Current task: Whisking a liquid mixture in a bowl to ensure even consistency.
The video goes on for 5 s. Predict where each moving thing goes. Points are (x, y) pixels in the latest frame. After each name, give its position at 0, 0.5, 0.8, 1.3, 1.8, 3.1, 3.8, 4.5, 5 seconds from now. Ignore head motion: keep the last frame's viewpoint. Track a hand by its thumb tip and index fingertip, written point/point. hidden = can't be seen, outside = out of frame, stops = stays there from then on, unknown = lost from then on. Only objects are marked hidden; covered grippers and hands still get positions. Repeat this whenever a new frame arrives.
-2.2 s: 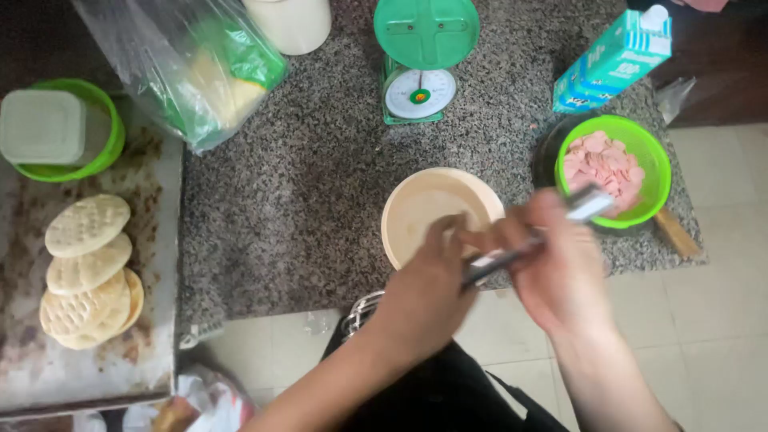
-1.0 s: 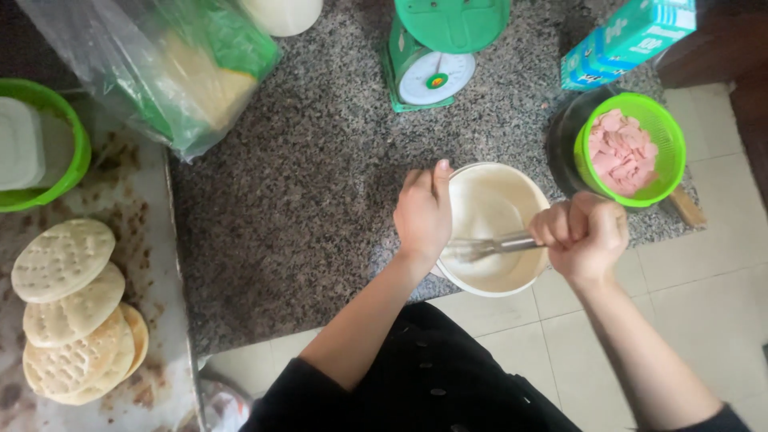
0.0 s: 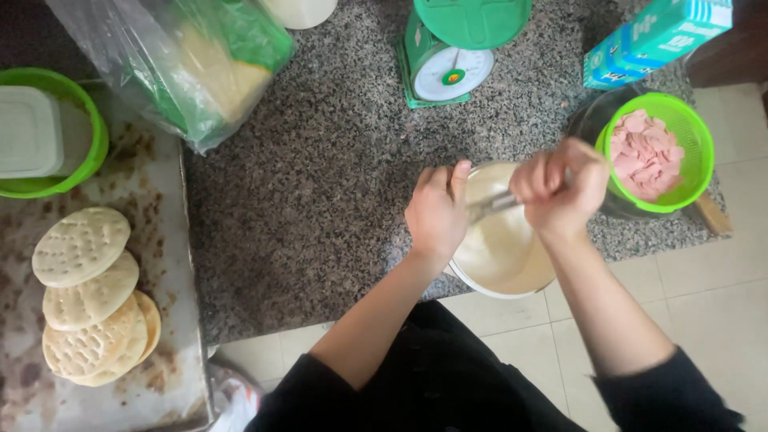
metal wire whisk: (500, 202) (527, 218) (527, 202) (546, 205) (542, 203) (605, 227) (514, 214) (526, 202) (553, 202)
left hand: (463, 166)/(456, 189) (464, 162)/(458, 183) (464, 164)/(456, 186) (467, 164)/(457, 186) (467, 161)/(455, 187) (454, 165)/(462, 173) (460, 160)/(462, 180) stops
right hand: (566, 156)/(560, 184) (583, 154)/(586, 188) (596, 149)/(591, 180) (602, 145)/(607, 173) (610, 147)/(608, 176) (665, 211)/(658, 238) (525, 168)/(532, 196) (545, 170)/(549, 195) (597, 167)/(602, 194)

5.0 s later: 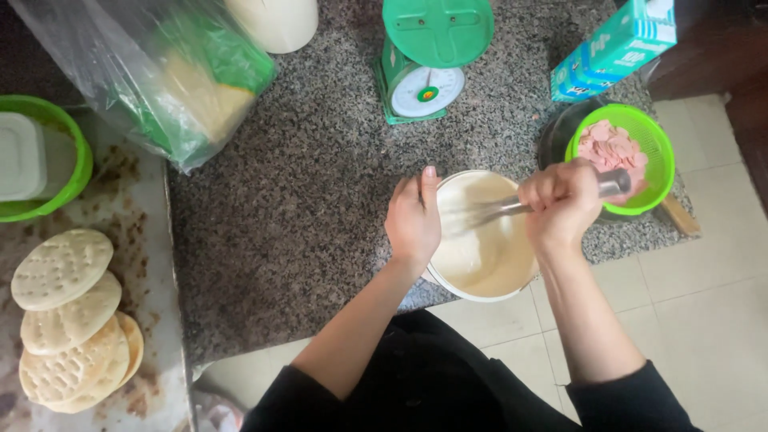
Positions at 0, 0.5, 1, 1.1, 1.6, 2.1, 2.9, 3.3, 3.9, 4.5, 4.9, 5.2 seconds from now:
metal wire whisk: (523, 204) (525, 206) (519, 217) (526, 203) (529, 214) (544, 229) (549, 244) (542, 243) (542, 244) (544, 248) (544, 249) (547, 252)
left hand: (431, 168)/(438, 188) (432, 168)/(439, 188) (433, 168)/(440, 187) (433, 168)/(441, 186) (444, 172)/(431, 181) (394, 157)/(428, 155) (419, 215)/(433, 190) (436, 234)/(435, 198) (425, 262)/(437, 247) (410, 244)/(389, 211) (468, 284)/(410, 228) (462, 329)/(453, 246)
right hand: (560, 170)/(567, 195) (563, 163)/(564, 184) (530, 172)/(538, 191) (573, 159)/(576, 189) (545, 166)/(559, 189) (585, 201)/(599, 222) (600, 210)/(609, 237) (588, 211)/(598, 235) (585, 208)/(596, 232) (591, 212)/(600, 238) (589, 214)/(601, 241) (597, 216)/(605, 248)

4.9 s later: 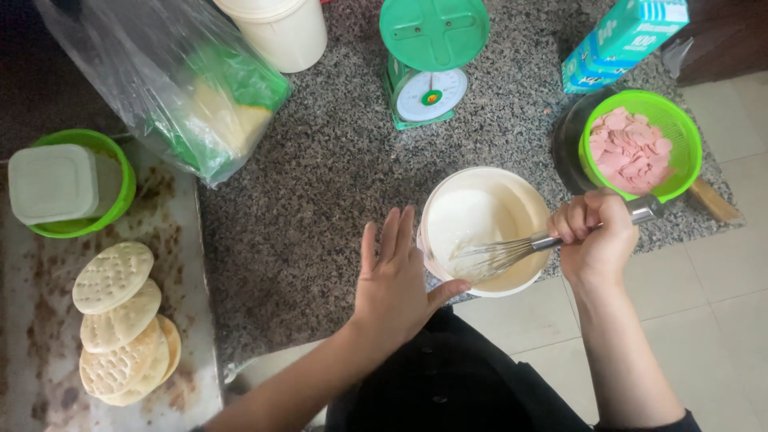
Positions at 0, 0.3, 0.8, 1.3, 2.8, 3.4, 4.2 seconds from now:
metal wire whisk: (545, 240) (548, 244) (502, 204) (505, 202) (519, 199) (516, 208) (523, 200)
left hand: (467, 278)/(411, 227) (468, 324)/(452, 242) (460, 162)/(443, 141) (463, 162)/(442, 148) (456, 159)/(436, 150) (456, 160)/(436, 151) (466, 164)/(437, 151)
right hand: (587, 202)/(602, 228) (595, 203)/(607, 235) (523, 178)/(509, 195) (521, 164)/(529, 188) (565, 155)/(568, 177) (540, 167)/(552, 187) (561, 158)/(570, 185)

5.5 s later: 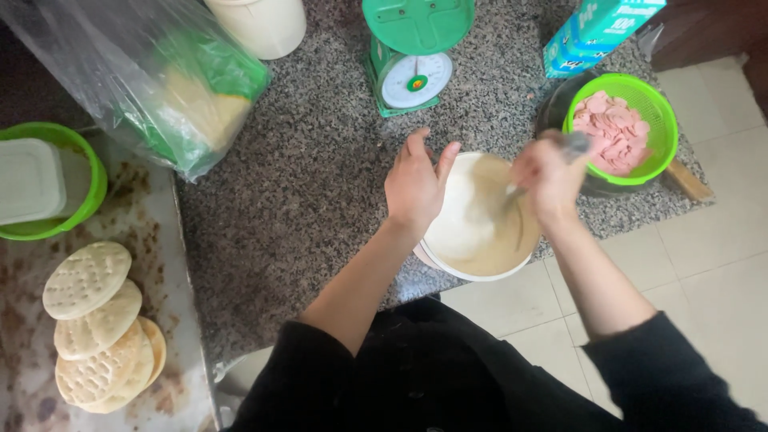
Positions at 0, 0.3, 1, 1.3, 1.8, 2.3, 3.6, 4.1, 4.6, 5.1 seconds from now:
metal wire whisk: (518, 187) (514, 181) (489, 197) (501, 202) (507, 197) (509, 179) (510, 196) (505, 204) (534, 216) (544, 230)
left hand: (456, 147)/(423, 135) (456, 148)/(425, 134) (456, 147)/(425, 134) (456, 146)/(426, 135) (456, 146)/(426, 135) (455, 147)/(425, 137) (452, 147)/(423, 136) (452, 145)/(425, 137) (399, 143)/(408, 138) (376, 186)/(411, 156)
right hand: (528, 150)/(536, 163) (528, 148)/(538, 157) (494, 159)/(496, 180) (501, 157)/(517, 180) (531, 152)/(536, 173) (550, 142)/(554, 164) (503, 158)/(514, 175) (507, 164)/(519, 181) (569, 186)/(581, 211) (588, 202)/(590, 227)

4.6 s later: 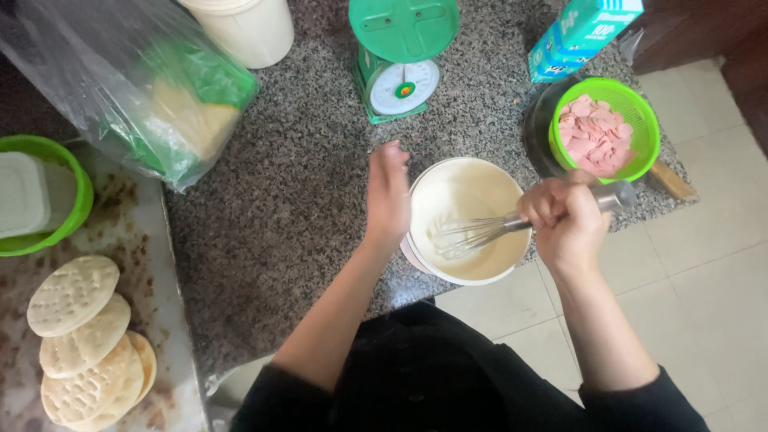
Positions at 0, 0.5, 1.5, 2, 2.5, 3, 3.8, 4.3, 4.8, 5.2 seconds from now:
metal wire whisk: (523, 220) (533, 232) (547, 243) (542, 242) (531, 230) (520, 174) (531, 174) (475, 214) (490, 192) (476, 192)
left hand: (389, 150)/(397, 144) (366, 194)/(401, 162) (406, 228)/(395, 192) (415, 232)/(367, 191) (412, 229)/(407, 201) (410, 218)/(411, 184) (408, 172)/(411, 172) (423, 164)/(422, 165) stops
right hand: (557, 189)/(568, 214) (575, 204)/(578, 229) (591, 211)/(597, 237) (587, 216)/(596, 239) (556, 193)/(533, 221) (560, 117)/(566, 144) (569, 145)/(576, 169) (476, 196)/(487, 211) (495, 155)/(505, 172) (493, 155)/(498, 176)

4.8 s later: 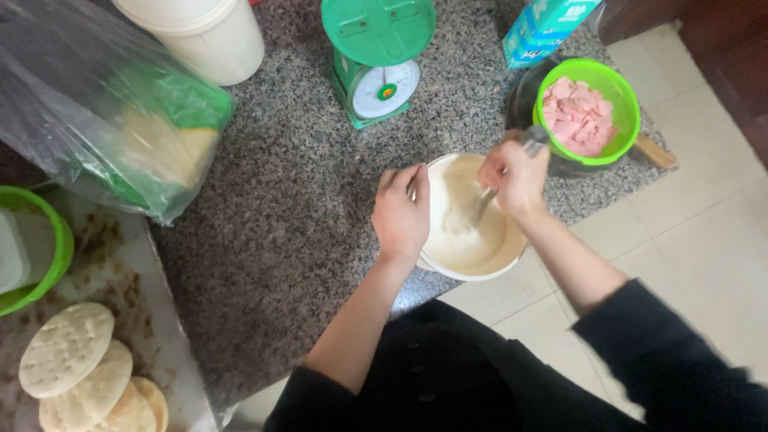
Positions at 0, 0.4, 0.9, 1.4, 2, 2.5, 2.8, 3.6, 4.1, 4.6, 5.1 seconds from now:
metal wire whisk: (492, 190) (478, 191) (473, 186) (487, 179) (489, 195) (484, 198) (488, 201) (495, 194) (488, 203) (492, 186) (500, 170)
left hand: (423, 170)/(420, 168) (424, 169)/(421, 167) (425, 170)/(421, 168) (423, 170)/(411, 163) (425, 173)/(390, 159) stops
right hand: (493, 152)/(505, 168) (492, 152)/(498, 172) (484, 152)/(493, 170) (519, 133)/(527, 154) (485, 154)/(496, 172) (481, 159)/(476, 178) (479, 161)/(492, 174) (478, 163)/(489, 180) (477, 165)/(495, 177) (507, 140)/(513, 160) (531, 123)/(536, 143)

